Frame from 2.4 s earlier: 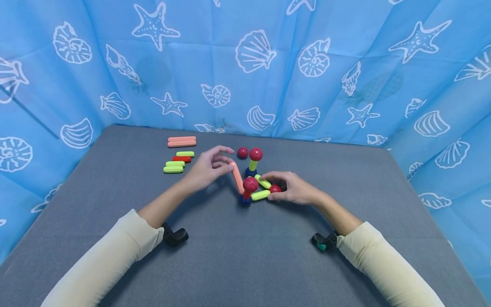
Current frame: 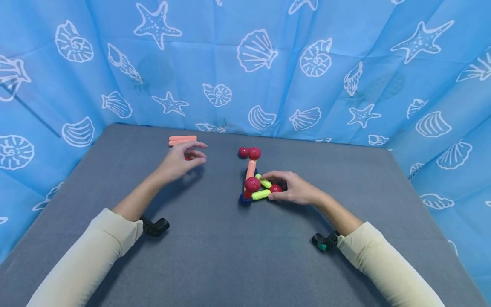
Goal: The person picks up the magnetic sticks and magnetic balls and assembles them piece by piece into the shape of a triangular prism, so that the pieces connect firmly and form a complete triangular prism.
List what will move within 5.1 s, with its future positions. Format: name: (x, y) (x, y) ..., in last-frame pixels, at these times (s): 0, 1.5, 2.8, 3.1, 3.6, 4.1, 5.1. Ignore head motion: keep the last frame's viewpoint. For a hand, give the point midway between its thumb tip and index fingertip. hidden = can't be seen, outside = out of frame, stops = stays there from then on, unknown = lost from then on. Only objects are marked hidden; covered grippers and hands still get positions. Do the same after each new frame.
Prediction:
short lime magnetic stick: hidden (207, 163) (248, 168) (250, 169) (252, 166) (252, 166) (251, 157)
left hand: (211, 155) (205, 155) (249, 157) (252, 158) (254, 155) (248, 169) (241, 172)
right hand: (269, 188) (269, 188) (269, 188) (269, 188) (269, 188) (269, 188) (261, 201)

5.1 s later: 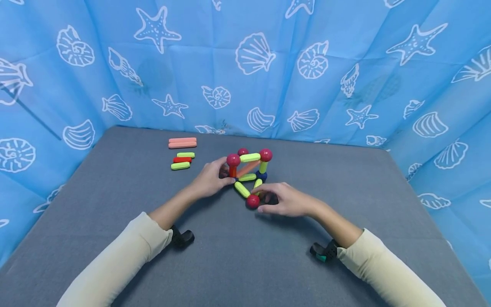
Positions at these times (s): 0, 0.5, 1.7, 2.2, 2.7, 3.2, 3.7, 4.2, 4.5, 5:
short lime magnetic stick: (180, 165) (180, 165) (180, 166) (185, 167) (222, 181) (248, 191) stops
left hand: (240, 173) (242, 168) (181, 166) (186, 163) (227, 175) (256, 188) (260, 192) (257, 194) (242, 174) (233, 144)
right hand: (260, 201) (270, 175) (266, 180) stops

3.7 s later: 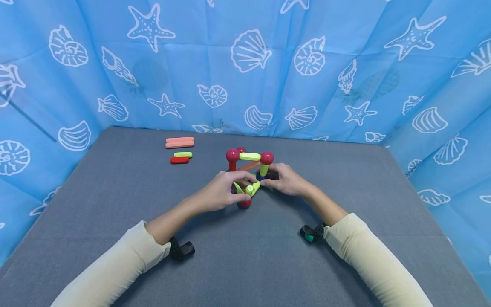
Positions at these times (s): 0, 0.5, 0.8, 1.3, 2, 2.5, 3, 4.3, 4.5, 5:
red magnetic ball: (241, 150) (241, 150) (241, 150) (241, 150) (239, 150) (230, 148) (223, 134) (249, 184) stops
left hand: (257, 191) (255, 193) (239, 174) (230, 143) (244, 152) (236, 148) (226, 130) (252, 185) (251, 184) (237, 171)

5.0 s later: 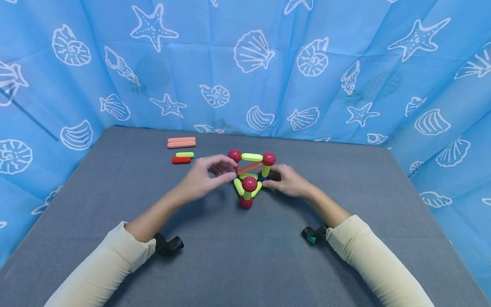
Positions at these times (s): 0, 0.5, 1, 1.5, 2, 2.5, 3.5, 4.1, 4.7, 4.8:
long peach magnetic stick: (182, 145) (182, 145) (183, 144) (183, 145) (190, 141) (222, 172) (238, 182) stops
left hand: (239, 171) (185, 139) (176, 142) (178, 144) (187, 132) (218, 160) (236, 159) (244, 160) (201, 153) (192, 151)

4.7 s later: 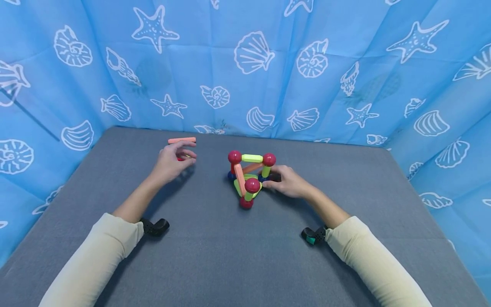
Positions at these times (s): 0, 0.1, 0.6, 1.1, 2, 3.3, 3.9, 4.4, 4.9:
short lime magnetic stick: (252, 159) (252, 159) (252, 159) (252, 159) (252, 159) (252, 159) (259, 158) (262, 163) (263, 163)
short lime magnetic stick: (249, 196) (249, 196) (249, 196) (249, 196) (249, 196) (249, 196) (236, 186) (232, 177) (232, 177)
red magnetic ball: (252, 186) (252, 186) (252, 186) (252, 186) (252, 186) (252, 186) (238, 175) (233, 166) (233, 166)
long peach magnetic stick: (240, 178) (240, 178) (240, 178) (240, 178) (240, 178) (240, 178) (242, 173) (243, 169) (243, 169)
short red magnetic stick: (181, 159) (181, 159) (183, 163) (197, 167) (241, 172) (243, 169) (242, 162) (247, 158) (247, 157)
left hand: (201, 153) (192, 152) (185, 161) (200, 163) (239, 161) (238, 174) (241, 178) (238, 175) (236, 175)
right hand: (266, 179) (266, 180) (265, 180) (266, 180) (265, 179) (265, 180) (269, 190) (270, 195) (263, 173)

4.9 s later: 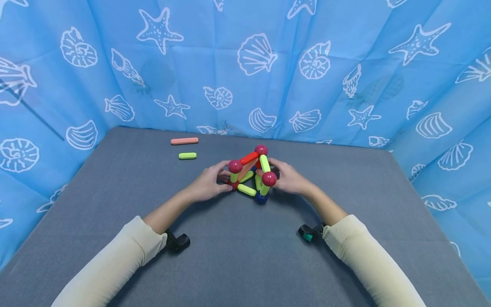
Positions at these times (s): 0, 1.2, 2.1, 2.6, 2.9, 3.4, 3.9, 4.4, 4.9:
long peach magnetic stick: (185, 141) (185, 141) (205, 151) (221, 179) (235, 186) (245, 187) (247, 186) (249, 183) (249, 182)
left hand: (238, 176) (181, 138) (199, 138) (214, 164) (229, 171) (239, 172) (244, 169) stops

